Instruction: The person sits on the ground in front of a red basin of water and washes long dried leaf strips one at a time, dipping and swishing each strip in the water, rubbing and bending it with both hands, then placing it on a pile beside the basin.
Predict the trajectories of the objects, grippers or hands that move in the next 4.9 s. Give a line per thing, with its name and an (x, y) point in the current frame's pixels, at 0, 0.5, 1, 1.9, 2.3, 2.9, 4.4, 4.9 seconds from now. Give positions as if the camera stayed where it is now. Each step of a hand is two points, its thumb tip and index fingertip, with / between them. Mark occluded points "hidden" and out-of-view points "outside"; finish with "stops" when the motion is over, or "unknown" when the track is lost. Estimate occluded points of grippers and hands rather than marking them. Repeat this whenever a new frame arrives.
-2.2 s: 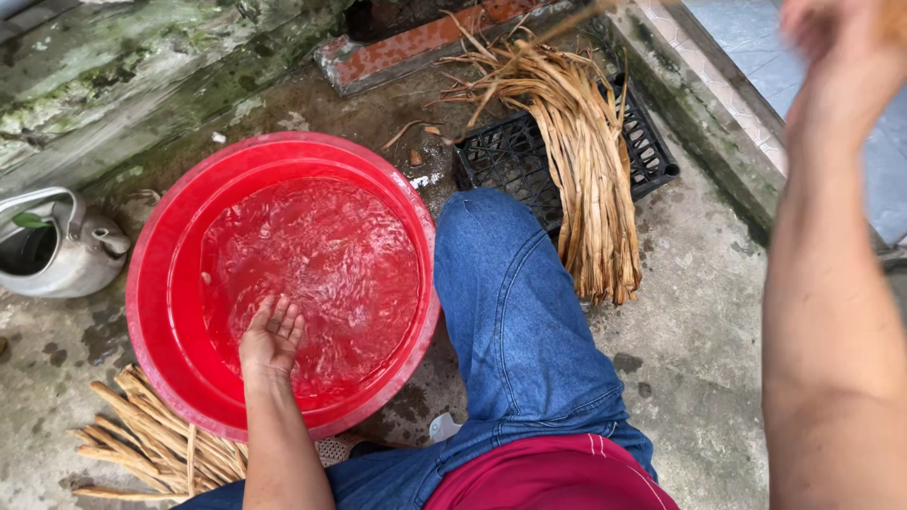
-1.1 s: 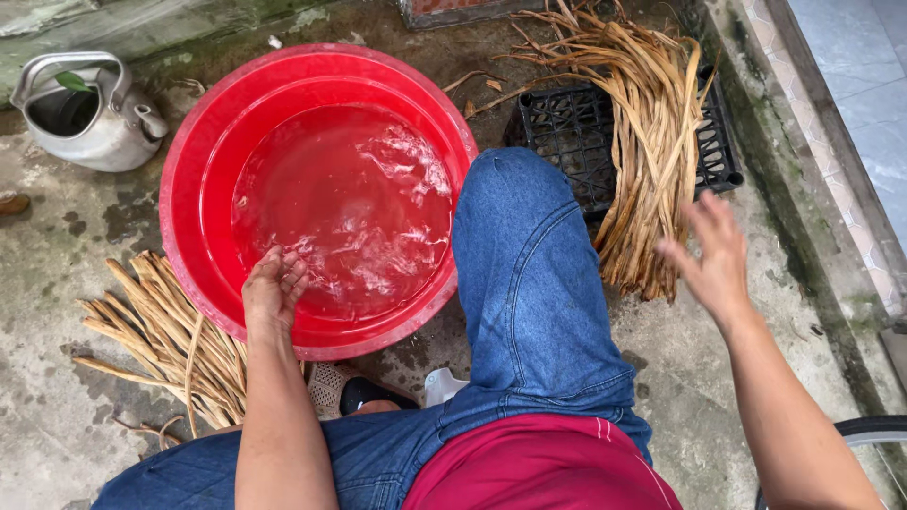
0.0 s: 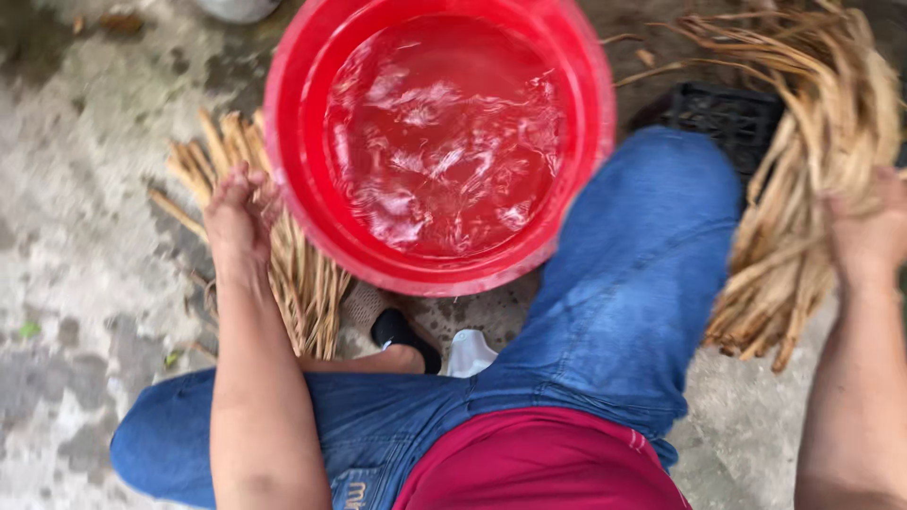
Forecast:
large bundle of damp leaf strips: (789, 155) (743, 118) (665, 55) stops
bunch of three dried leaf strips: hidden (206, 223) (224, 235) (206, 237) (85, 158) (221, 6) (381, 85) (406, 66)
left hand: (237, 176)/(245, 165) (235, 238)/(220, 235) (275, 252)/(227, 241) (229, 242)/(233, 257) (120, 181)/(124, 180) (328, 149)/(316, 102) (459, 167)/(468, 165) (477, 173)/(482, 180)

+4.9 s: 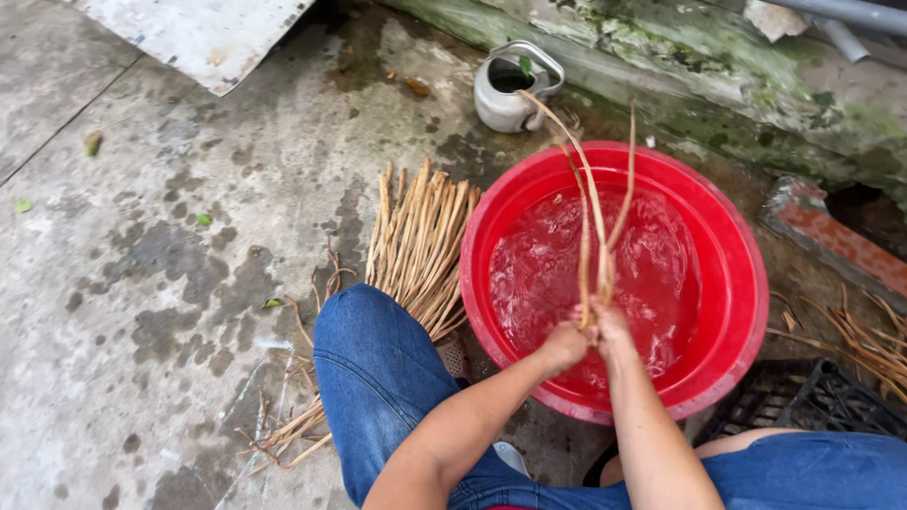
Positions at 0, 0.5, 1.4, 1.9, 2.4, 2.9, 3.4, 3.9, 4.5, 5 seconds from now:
bunch of three dried leaf strips: (598, 227) (605, 278) (593, 258) (596, 273) (504, 221) (570, 272) (548, 306) (553, 300) (526, 299) (546, 280)
left hand: (604, 330)/(602, 337) (547, 324)/(553, 324) (484, 287)/(491, 291) (559, 314)/(556, 312) (441, 244)/(453, 250) (545, 310)/(542, 308) (481, 318)/(487, 318) (505, 324)/(505, 315) (405, 294)/(414, 288) (502, 349)/(505, 351)
right hand: (593, 291)/(582, 296) (678, 274)/(624, 271) (728, 299)/(679, 293) (593, 280)/(583, 295) (692, 307)/(674, 303) (561, 279)/(554, 290) (679, 292)/(664, 293) (592, 291)/(579, 295) (689, 311)/(674, 309) (548, 291)/(530, 288)

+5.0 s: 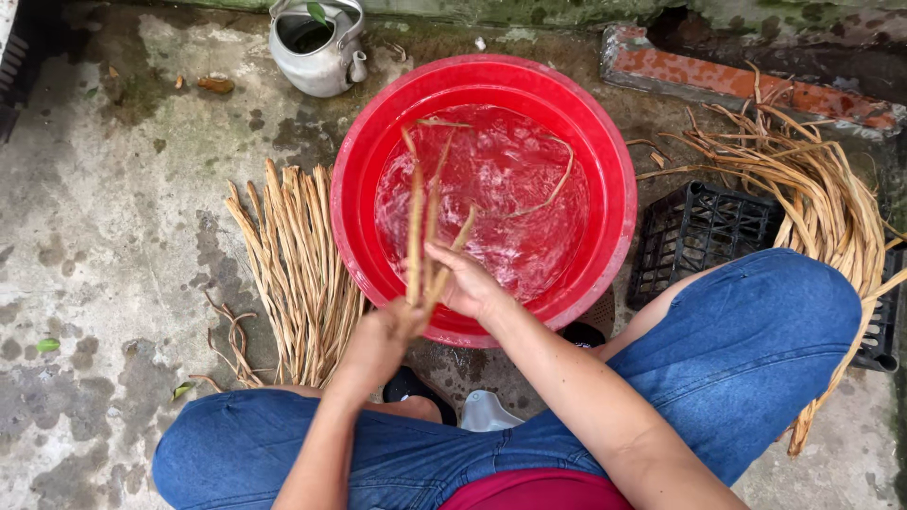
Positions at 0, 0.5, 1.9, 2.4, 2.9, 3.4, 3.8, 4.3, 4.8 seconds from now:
bunch of three dried leaf strips: (429, 227) (381, 320) (486, 224) (461, 222) (483, 248) (464, 233) (469, 244) (478, 267) (451, 249)
left hand: (417, 316)/(423, 315) (220, 400)/(238, 379) (471, 273)/(472, 280) (456, 281)/(459, 276) (478, 291)/(479, 295) (447, 265)/(458, 274) (452, 279)/(460, 287) (468, 291)/(473, 297) (448, 285)/(446, 286)
right hand: (437, 236)/(422, 240) (582, 203)/(567, 204) (475, 228)/(468, 231) (517, 197)/(489, 208) (515, 219)/(504, 222) (462, 227)/(451, 246) (553, 191)/(537, 196) (502, 204)/(496, 226) (468, 228)/(464, 239)

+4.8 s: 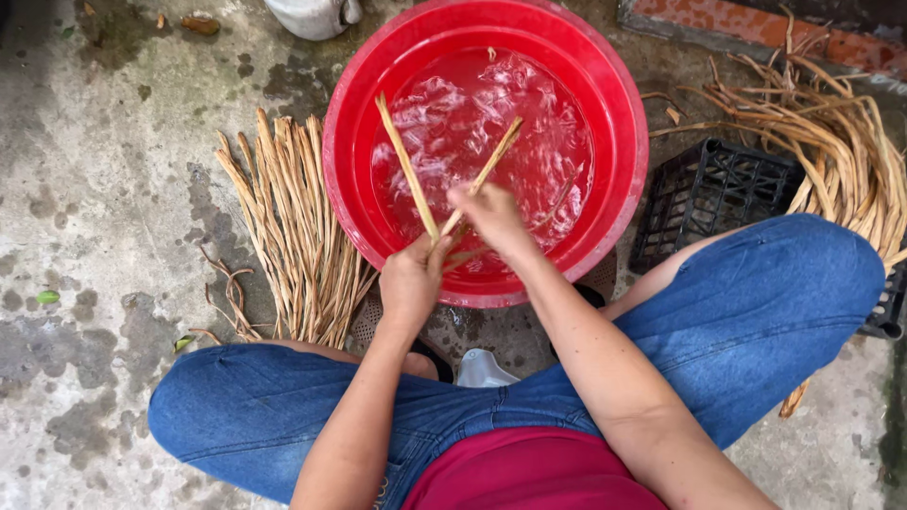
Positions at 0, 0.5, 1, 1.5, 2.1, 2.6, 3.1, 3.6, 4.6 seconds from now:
bunch of three dried leaf strips: (451, 205) (474, 200) (466, 186) (441, 194) (469, 215) (488, 220) (483, 212) (499, 218) (446, 190)
left hand: (446, 243)/(445, 244) (445, 255)/(444, 243) (461, 253)/(457, 245) (418, 239)/(429, 243) (477, 266)/(467, 257) (459, 265)/(466, 256) (462, 261)/(461, 273) (468, 260)/(468, 269) (429, 191)/(428, 184)
right hand: (469, 184)/(464, 195) (552, 143)/(541, 154) (462, 196)/(460, 207) (553, 154)/(532, 171) (464, 193)/(454, 191) (538, 153)/(518, 160) (490, 178)/(476, 178) (528, 151)/(522, 154) (461, 196)/(458, 185)

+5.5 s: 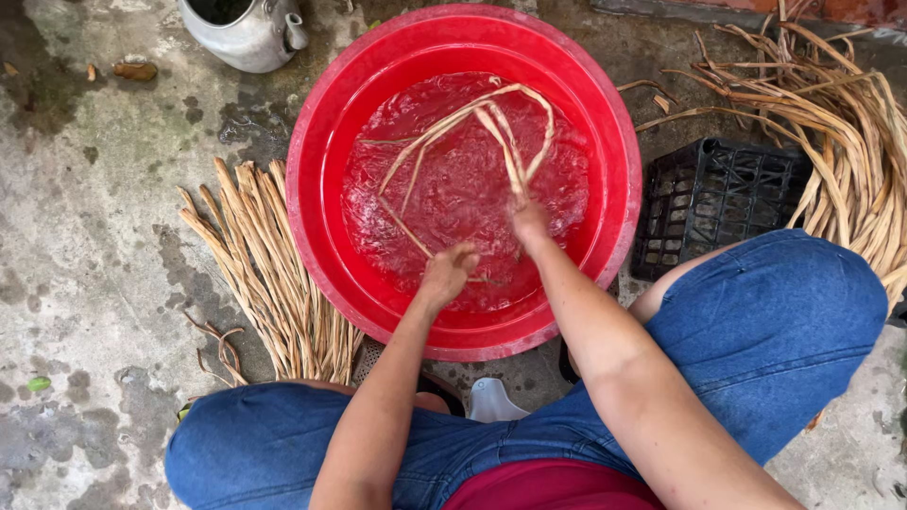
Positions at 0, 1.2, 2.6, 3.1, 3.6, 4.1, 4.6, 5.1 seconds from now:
bunch of three dried leaf strips: (482, 120) (372, 201) hidden (873, 286) hidden hidden hidden hidden
left hand: (482, 252)/(476, 237) (203, 345)/(233, 348) (438, 233)/(414, 187) (426, 305)/(413, 282) (465, 349)/(459, 321) (447, 359)/(438, 332) (377, 337)/(370, 316) outside
right hand: (502, 198)/(497, 199) (576, 94)/(559, 108) unknown

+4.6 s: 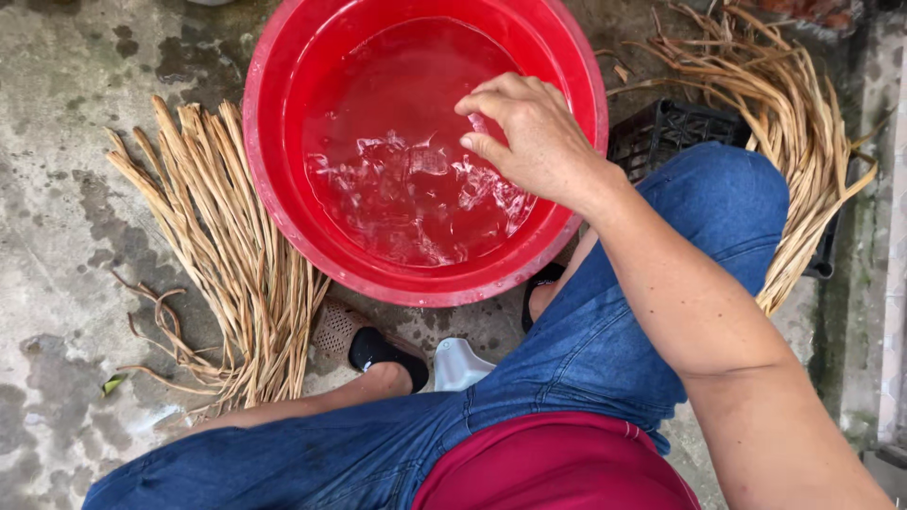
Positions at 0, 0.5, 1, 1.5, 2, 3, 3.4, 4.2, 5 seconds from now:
pair of dried leaf strips: hidden hidden (221, 244) (178, 210) (398, 203) (389, 118) (408, 63) (396, 124) (431, 215)
left hand: (342, 274)/(334, 257) outside (283, 299)/(251, 300) (196, 241)/(199, 247) (393, 279)/(374, 273) (419, 194)/(418, 201) (434, 182)/(446, 195) (331, 221)/(337, 208) (362, 259)/(374, 266)
right hand: (464, 144)/(461, 111) (459, 155)/(451, 121) (463, 178)/(452, 144) (460, 187)/(449, 154) (390, 167)/(378, 128) (456, 165)/(461, 177) (430, 172)/(422, 185) (494, 122)/(469, 137) (507, 134)/(494, 155)

